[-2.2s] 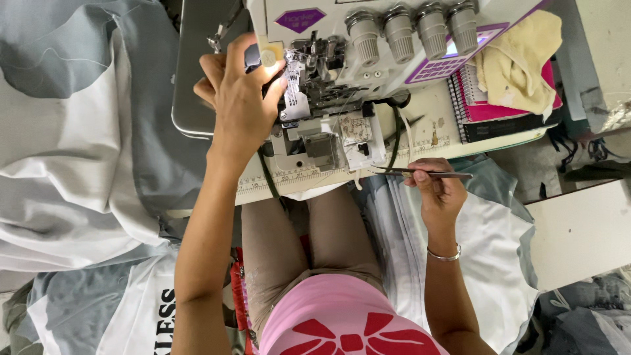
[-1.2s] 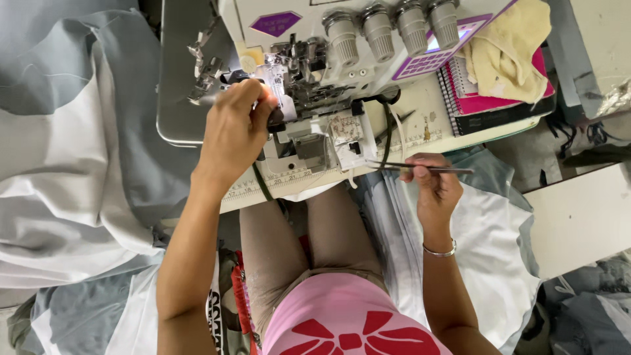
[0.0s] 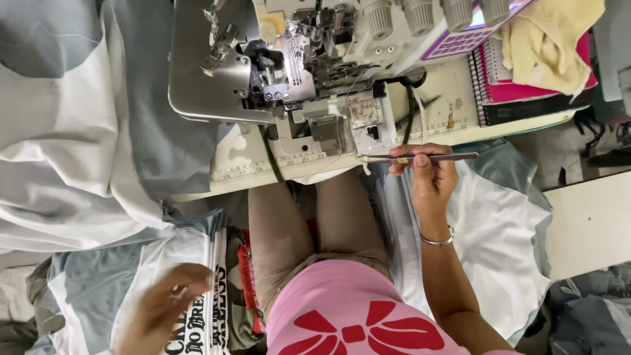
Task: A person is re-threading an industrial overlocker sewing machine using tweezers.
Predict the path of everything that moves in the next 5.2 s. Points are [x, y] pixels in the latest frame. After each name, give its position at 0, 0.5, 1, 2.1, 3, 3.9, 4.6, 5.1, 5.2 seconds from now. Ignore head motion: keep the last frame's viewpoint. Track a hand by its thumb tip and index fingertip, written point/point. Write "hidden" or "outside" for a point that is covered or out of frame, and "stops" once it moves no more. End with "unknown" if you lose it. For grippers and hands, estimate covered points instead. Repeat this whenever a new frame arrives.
metal tweezers: [419, 157] [452, 151] [405, 136] [354, 107] [358, 104] [362, 104] [372, 80] [371, 87] [373, 89]
right hand: [420, 157]/[417, 154] [455, 149]/[456, 147] [387, 135]/[398, 130] [346, 104]/[345, 110] [346, 99]/[348, 106] [346, 98]/[350, 101] [352, 78]/[357, 79] [351, 83]/[361, 84] [352, 83]/[361, 85]

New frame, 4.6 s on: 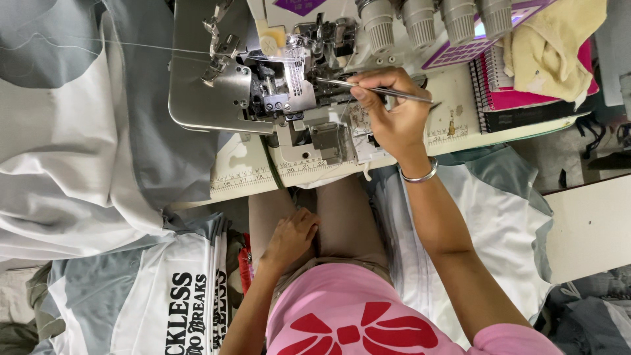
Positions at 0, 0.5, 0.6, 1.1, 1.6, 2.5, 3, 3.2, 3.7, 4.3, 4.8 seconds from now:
metal tweezers: [375, 89] [374, 96] [375, 97] [406, 104] [345, 178] [264, 215] [261, 219] [266, 220] [264, 221] [269, 221] [275, 219]
thin white thread: hidden hidden hidden hidden [344, 132] [311, 70] [313, 73] [317, 81] [310, 70] [320, 81] [314, 82]
left hand: [314, 228]/[317, 224] [314, 229]/[317, 224] [314, 229]/[316, 224] [338, 189]/[343, 187] [350, 190]/[365, 162] [259, 208]/[275, 215] [256, 207]/[272, 217] [260, 207]/[275, 217] [258, 209]/[273, 216] [263, 207]/[278, 214] [270, 205]/[284, 213]
right hand: [355, 86]/[360, 87] [354, 91]/[364, 93] [355, 92]/[363, 94] [391, 101]/[402, 100] [353, 180]/[353, 184] [313, 63]/[323, 71] [319, 70]/[325, 80] [324, 79]/[330, 82] [316, 68]/[322, 79] [327, 78]/[337, 88] [331, 90]/[329, 92]

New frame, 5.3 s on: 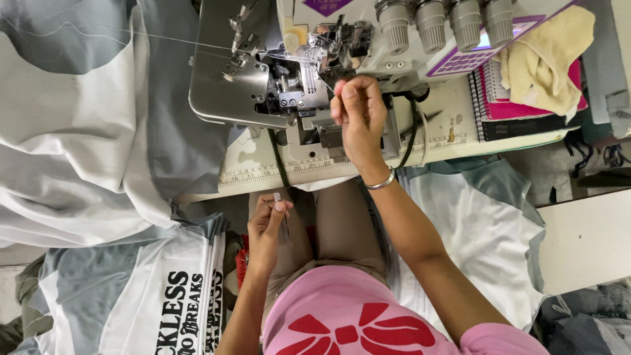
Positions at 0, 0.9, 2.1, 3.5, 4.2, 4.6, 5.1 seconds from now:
metal tweezers: [283, 216] hidden [329, 215] [298, 178] [295, 183] [275, 170] [294, 189]
thin white thread: [328, 88] [357, 151] [354, 149] [336, 154] [330, 167] [329, 167] [325, 169]
left hand: [279, 203]/[291, 213] [377, 205]/[379, 217] [405, 242]/[412, 238] [323, 167]/[300, 165] [328, 172]/[328, 172] [294, 157]/[300, 167] [325, 172]/[323, 175]
right hand: [351, 88]/[349, 90] [396, 207]/[384, 200] [435, 162]/[438, 162] [336, 169]/[336, 166] [331, 176]/[330, 173] [333, 174]/[330, 172] [328, 179]/[326, 173]

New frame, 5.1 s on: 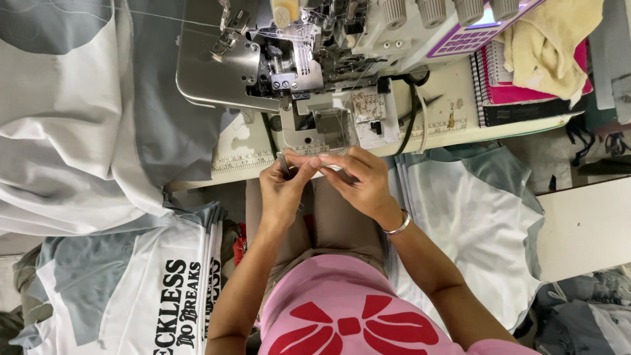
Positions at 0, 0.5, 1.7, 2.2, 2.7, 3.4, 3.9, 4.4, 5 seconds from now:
metal tweezers: [288, 176] [294, 187] hidden [351, 171] [348, 168] [370, 153] [356, 84] stops
thin white thread: [319, 155] [321, 156] [335, 159] [329, 157] [328, 159] [347, 129] [330, 50] stops
left hand: [320, 157]/[318, 161] [298, 153]/[310, 165] [329, 171]/[326, 178] [302, 148]/[310, 157] [309, 149]/[320, 154] [296, 152]/[296, 142] [283, 169]/[277, 169] [276, 168]/[272, 167] [275, 169]/[273, 167]
right hand: [323, 165]/[320, 158] [323, 161]/[322, 159] [347, 195]/[339, 180] [349, 174]/[346, 161] [345, 168]/[345, 162] [359, 150]/[360, 145] [356, 92]/[358, 91] [351, 87]/[354, 84] [350, 86]/[353, 84]

